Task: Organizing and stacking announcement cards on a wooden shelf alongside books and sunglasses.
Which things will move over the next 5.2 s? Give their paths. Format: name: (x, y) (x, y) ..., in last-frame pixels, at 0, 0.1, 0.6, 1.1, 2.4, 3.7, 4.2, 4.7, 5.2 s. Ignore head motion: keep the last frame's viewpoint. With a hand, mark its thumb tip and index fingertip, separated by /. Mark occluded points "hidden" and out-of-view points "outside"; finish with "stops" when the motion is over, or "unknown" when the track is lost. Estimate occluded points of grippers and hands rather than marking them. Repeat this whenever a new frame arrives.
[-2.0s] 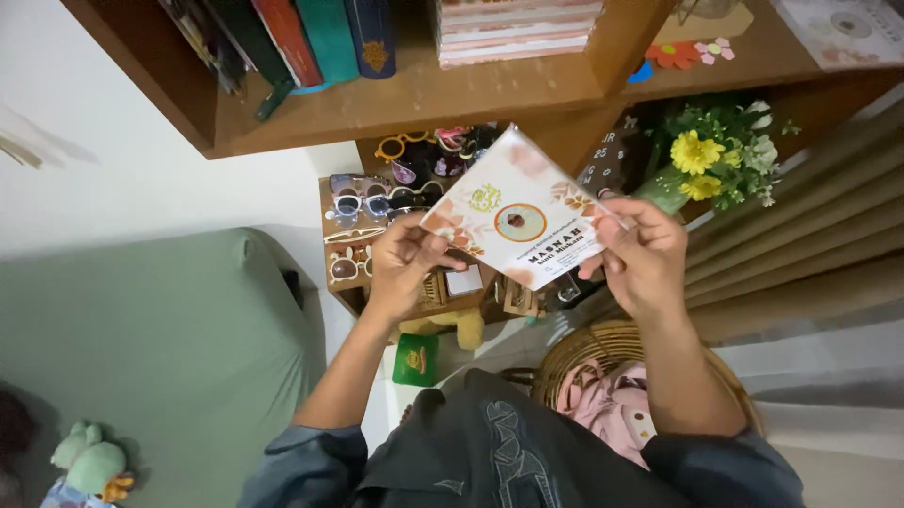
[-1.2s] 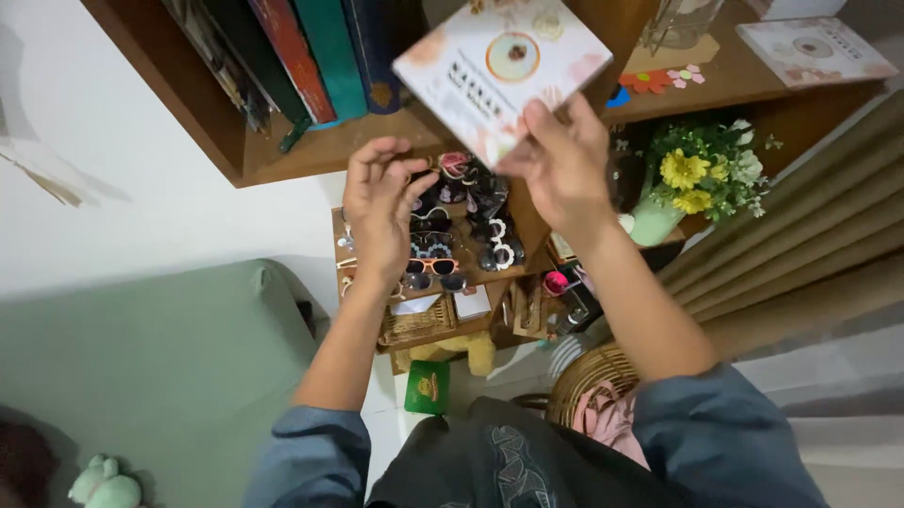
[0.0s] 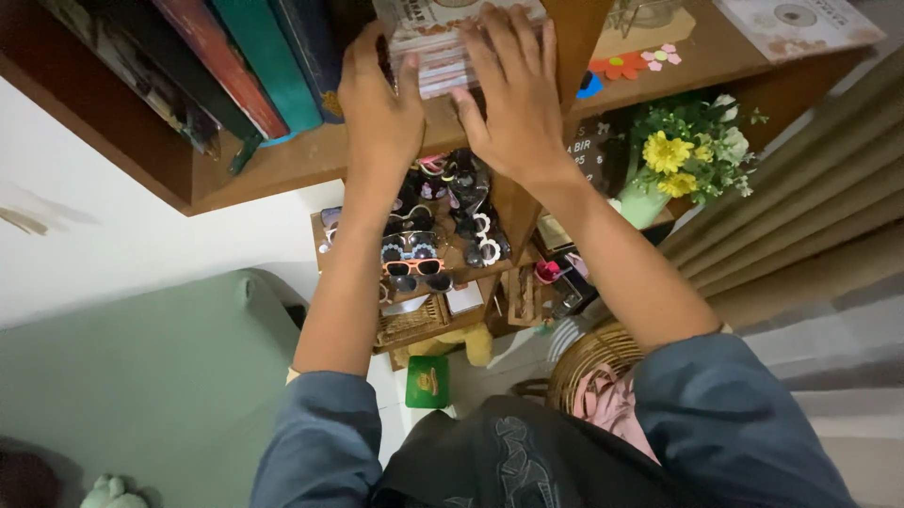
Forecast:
white floral announcement card: (458, 11) (457, 10) (458, 9) (439, 2) (460, 5) (460, 5) (460, 5) hidden hidden
white floral announcement card: (798, 21) (798, 21) (798, 21) (798, 21) (798, 21) (785, 36) (785, 72) (636, 182) (519, 224)
left hand: (409, 56)/(381, 20) (408, 58)/(381, 20) (427, 85)/(382, 18) (414, 99)/(394, 22) (416, 81)/outside (510, 259)/(513, 219) (525, 305)/(537, 296) (568, 324)/(574, 273) (466, 273)/(473, 258)
right hand: (457, 89)/(468, 26) (460, 89)/(468, 28) (463, 94)/(470, 35) (461, 85)/(443, 15) (459, 107)/(451, 49) (789, 60)/(771, 69) (829, 97)/(805, 93) (653, 265)/(658, 220) (613, 240)/(613, 202)

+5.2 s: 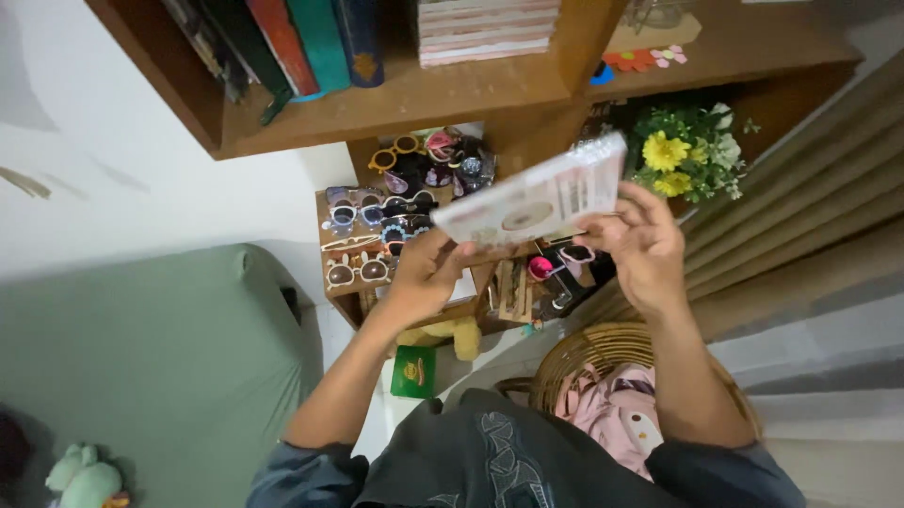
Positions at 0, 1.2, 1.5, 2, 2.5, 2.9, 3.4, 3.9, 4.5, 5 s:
white floral announcement card: (531, 200) (502, 133) (500, 30) outside outside outside outside outside stops
left hand: (472, 248)/(479, 234) (441, 193)/(427, 162) (446, 118)/(400, 46) (448, 12)/outside (441, 12)/outside (447, 19)/outside (450, 30)/outside (458, 40)/outside (511, 334)/(517, 330) (565, 367)/(573, 367)
right hand: (619, 223)/(621, 187) (573, 184)/(559, 180) (581, 66)/(568, 87) (537, 35)/outside (482, 32)/outside (483, 25)/outside (480, 40)/outside (484, 88)/(484, 43) (593, 305)/(580, 297) (572, 367)/(563, 359)

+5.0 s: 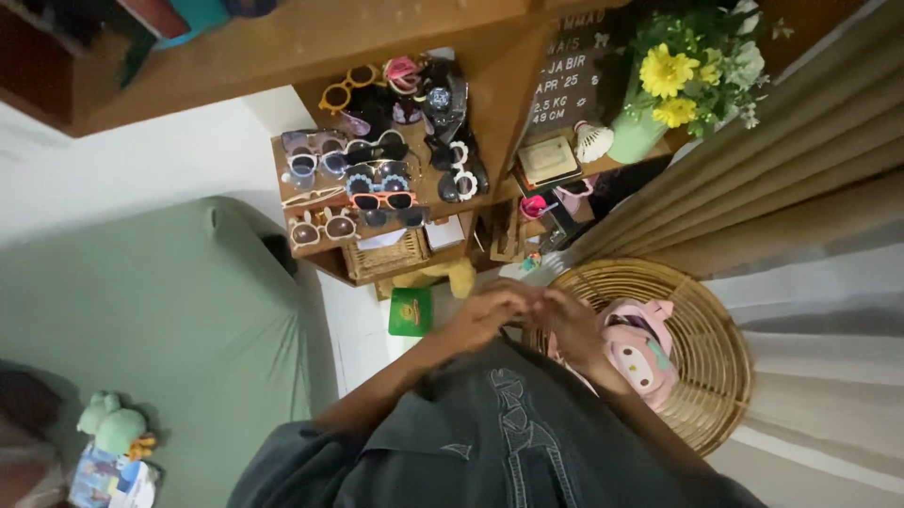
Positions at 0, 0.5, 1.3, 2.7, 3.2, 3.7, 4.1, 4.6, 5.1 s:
white floral announcement card: hidden hidden hidden hidden hidden hidden (869, 26) (491, 216) (393, 217)
left hand: (518, 312)/(527, 311) (469, 343)/(461, 290) (381, 281)/(392, 280) (442, 224)/(466, 221) (444, 225)/(462, 223) (460, 222)/(476, 225) (512, 194)/(535, 195) (410, 206)/(451, 216) (334, 233)/(356, 219)
right hand: (534, 308)/(527, 300) (447, 313)/(435, 281) (356, 336)/(353, 311) outside unknown

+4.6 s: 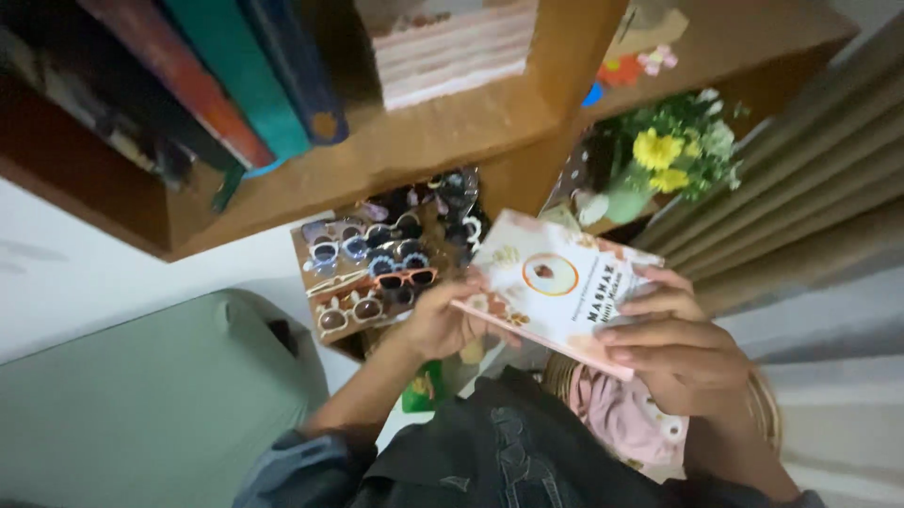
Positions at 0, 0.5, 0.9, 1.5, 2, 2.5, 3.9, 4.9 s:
white floral announcement card: (559, 286) (476, 282) (450, 290) (429, 277) (494, 179) (457, 16) outside outside
left hand: (471, 280)/(510, 286) (395, 309)/(416, 294) (363, 316)/(371, 280) (366, 251)/(367, 258) (362, 238)/(343, 188) (370, 169)/(351, 137) (415, 109)/(339, 16) (421, 100)/outside
right hand: (627, 347)/(630, 349) (534, 318)/(539, 269) (494, 307)/(496, 307) (465, 319)/(468, 268) (491, 244)/(490, 205) (463, 85)/(468, 52) (398, 15)/outside (446, 159)/(462, 105)

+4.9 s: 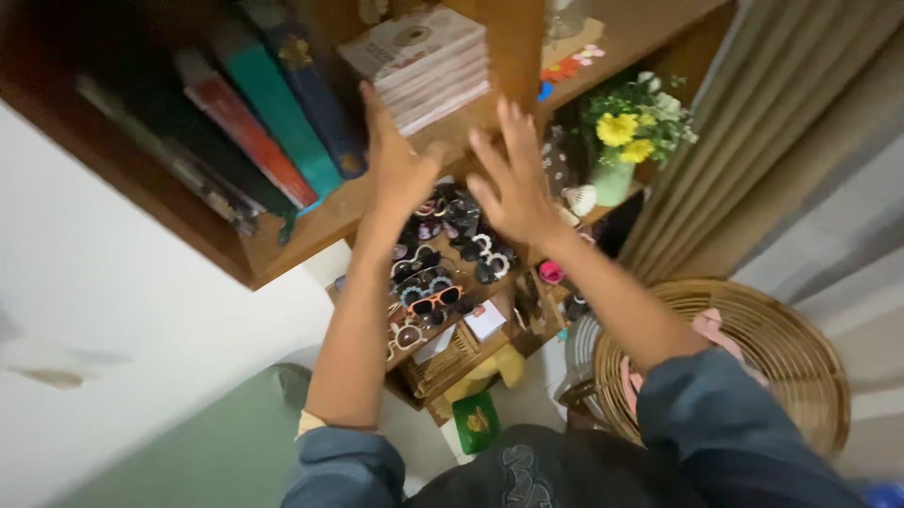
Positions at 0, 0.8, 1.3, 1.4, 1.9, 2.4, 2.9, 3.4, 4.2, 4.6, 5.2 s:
white floral announcement card: hidden hidden hidden hidden hidden hidden hidden outside (725, 96) (679, 210) (672, 207)
left hand: (439, 141)/(363, 84) (484, 160)/(481, 150) (548, 176)/(547, 162) (585, 180)/(591, 161) (735, 33)/(750, 10) outside outside (727, 0)/(719, 4) (692, 136)/(693, 119) (626, 215)/(644, 188) (622, 216)/(621, 195)
right hand: (471, 181)/(475, 131) (696, 390)/(684, 394) (639, 236)/(633, 255) (647, 213)/(640, 229) (721, 53)/(723, 45) outside outside outside (756, 169)/(771, 151) (735, 212)/(713, 194) (709, 202)/(689, 193)

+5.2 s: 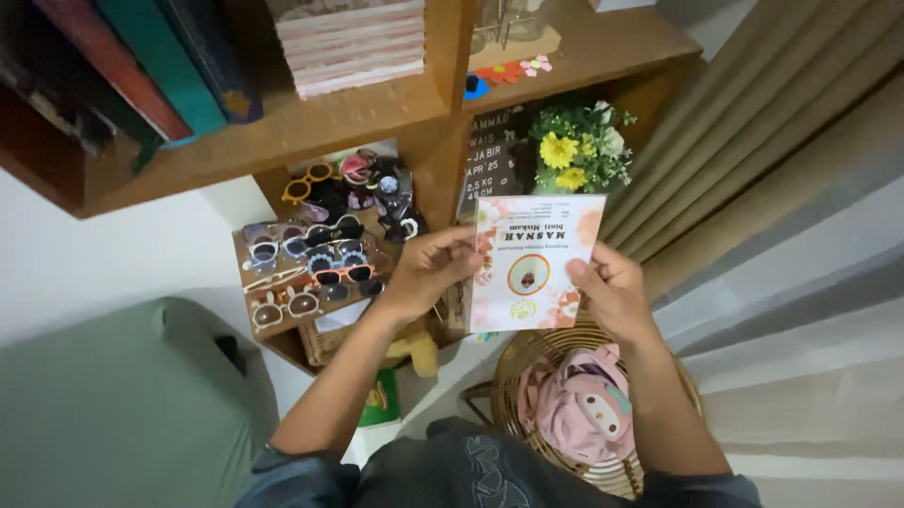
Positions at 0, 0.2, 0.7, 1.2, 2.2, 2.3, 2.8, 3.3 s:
white floral announcement card: (534, 262) (530, 266) (497, 270) (451, 278) (317, 49) (300, 21) (281, 5) outside
left hand: (476, 261)/(486, 238) (485, 270)/(493, 240) (468, 274)/(468, 239) (421, 240)/(435, 216) (248, 119)/(255, 98) (259, 118)/(250, 95) (275, 85)/(254, 50) (292, 89)/(223, 19)
right hand: (572, 267)/(561, 250) (569, 263)/(555, 241) (525, 258)/(509, 245) (477, 308)/(478, 261) (400, 92)/(379, 69) (386, 75)/(361, 45) (343, 60)/(327, 12) (299, 77)/(296, 3)

